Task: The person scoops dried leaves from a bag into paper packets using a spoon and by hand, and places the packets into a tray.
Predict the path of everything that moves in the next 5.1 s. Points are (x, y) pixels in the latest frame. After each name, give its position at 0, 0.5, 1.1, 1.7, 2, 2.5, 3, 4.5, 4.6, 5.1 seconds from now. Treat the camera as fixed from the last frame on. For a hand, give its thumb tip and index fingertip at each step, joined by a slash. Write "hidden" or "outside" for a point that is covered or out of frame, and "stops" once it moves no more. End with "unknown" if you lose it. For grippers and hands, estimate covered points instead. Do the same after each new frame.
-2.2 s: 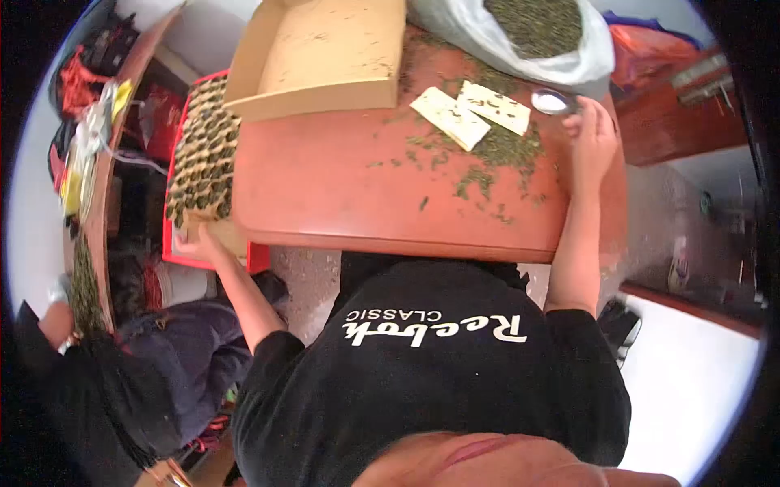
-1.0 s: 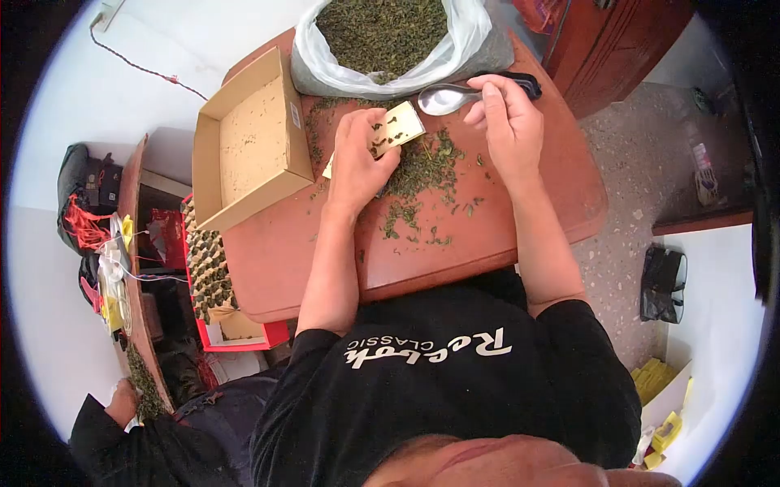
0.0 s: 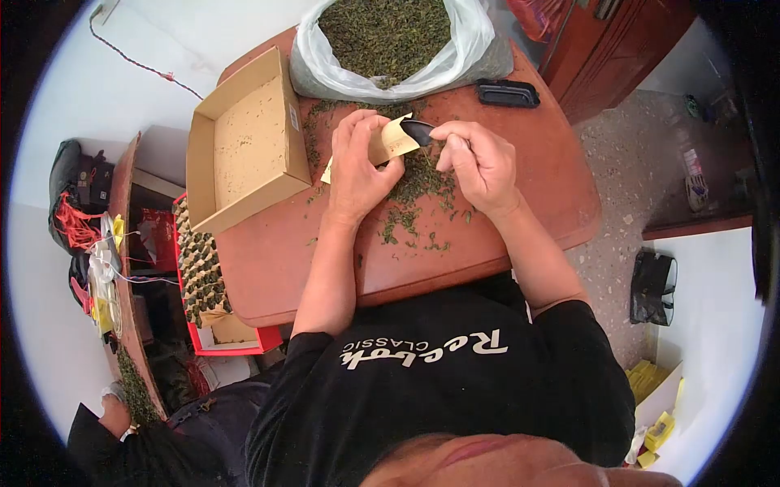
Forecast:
metal spoon: (418, 130) (410, 129) (414, 123) (403, 134) (411, 123) (419, 52) (401, 67) (391, 56) (400, 41) (410, 44)
tan paper packet: (391, 141) (387, 139) (379, 136) (386, 139) (378, 134) (364, 126) stops
left hand: (391, 154)/(383, 122) (393, 149)/(378, 121) (385, 148)/(369, 120) (390, 152)/(373, 129) (381, 150)/(364, 126) (365, 145)/(342, 123) stops
right hand: (450, 137)/(438, 134) (451, 138)/(439, 131) (463, 123)/(449, 115) (430, 144)/(421, 135) (458, 128)/(445, 120) (446, 36)/(441, 40) (412, 47)/(406, 51) (422, 27)/(411, 32) (422, 13)/(416, 20) (398, 41)/(391, 46)

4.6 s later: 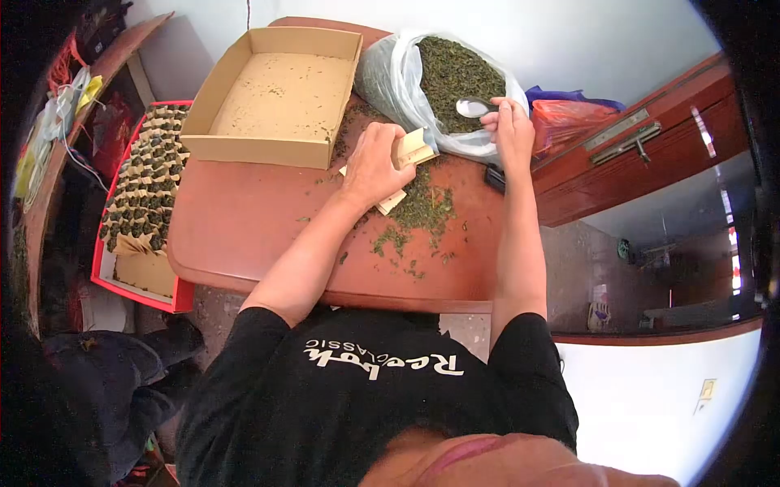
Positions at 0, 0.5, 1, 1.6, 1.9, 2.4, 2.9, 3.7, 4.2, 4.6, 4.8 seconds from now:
metal spoon: (473, 108) (475, 114) (478, 118) (448, 134) (445, 134) (450, 124) (447, 125) (455, 127) (436, 134) (476, 151) (479, 174)
right hand: (505, 102)/(493, 102) (462, 104)/(451, 103) (496, 109)/(482, 108) (477, 119)/(464, 121) (471, 128)/(464, 121) (490, 120)/(477, 115) (467, 111)/(457, 112) (492, 120)/(477, 118) (463, 144)/(455, 133) (513, 167)/(504, 156) (511, 183)/(503, 173)

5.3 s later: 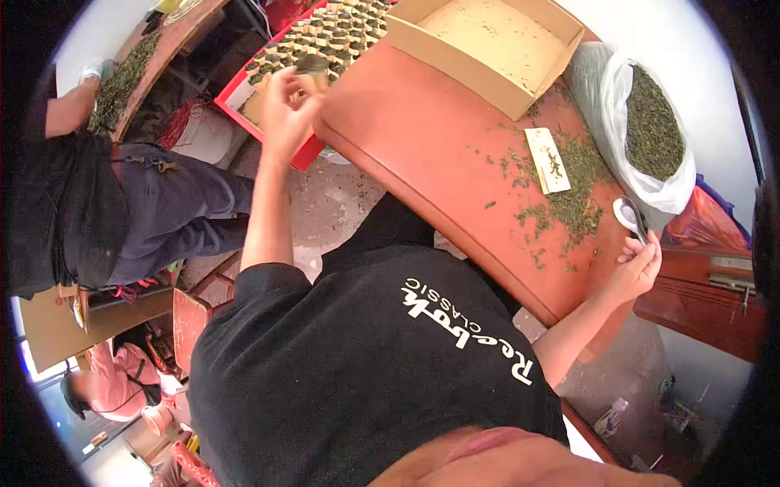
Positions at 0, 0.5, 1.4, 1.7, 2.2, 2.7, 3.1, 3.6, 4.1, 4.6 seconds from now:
tan paper packet: (310, 80) (288, 97) (294, 93) hidden hidden hidden hidden hidden hidden hidden
tan paper packet: (547, 159) (547, 159) (547, 159) (547, 159) (562, 178) (597, 170) (601, 178) (600, 177) (599, 178) (601, 187)
left hand: (322, 95)/(297, 66) (293, 108)/(280, 94) (298, 99)/(287, 87) (465, 145)/(489, 120) (541, 167)/(569, 161) (584, 175)/(599, 153) (585, 182)/(603, 159) (582, 179)/(604, 160) (580, 177)/(603, 160) (582, 189)/(605, 172)
right hand: (653, 244)/(651, 231) (647, 237)/(645, 225) (640, 232)/(636, 220) (639, 231)/(635, 219) (635, 233)/(633, 223) (652, 253)/(652, 239) (648, 253)/(648, 237) (643, 247)/(642, 232) (642, 245)/(640, 231) (632, 236)/(628, 223)

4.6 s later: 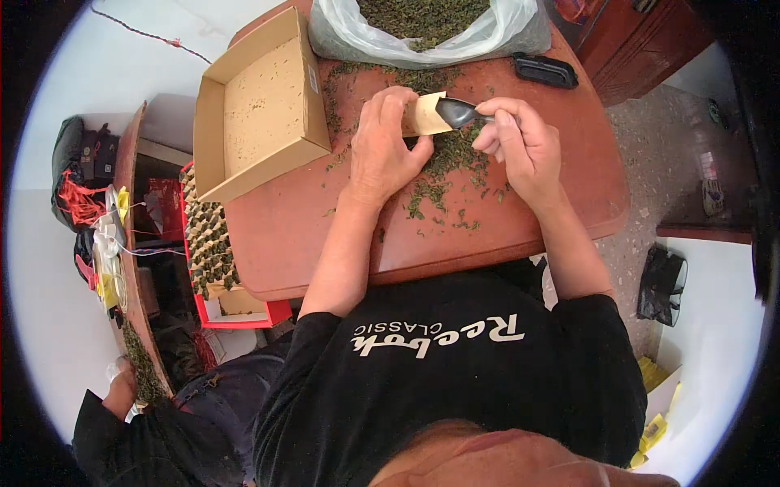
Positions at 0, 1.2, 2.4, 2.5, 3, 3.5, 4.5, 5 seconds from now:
metal spoon: (457, 113) (451, 113) (397, 19) (409, 24) (427, 29) (432, 13) (365, 86) (444, 16)
tan paper packet: (423, 116) (417, 118) (393, 98) (396, 98) (381, 93) stops
left hand: (421, 132)/(412, 97) (417, 136)/(407, 104) (392, 120)/(371, 94) (394, 120)/(372, 94) (382, 113)/(357, 93) stops
right hand: (498, 113)/(481, 107) (512, 121)/(494, 114) (407, 3)/(398, 7) (416, 6)/(408, 8) outside/(433, 8) outside (373, 69)/(374, 65) outside

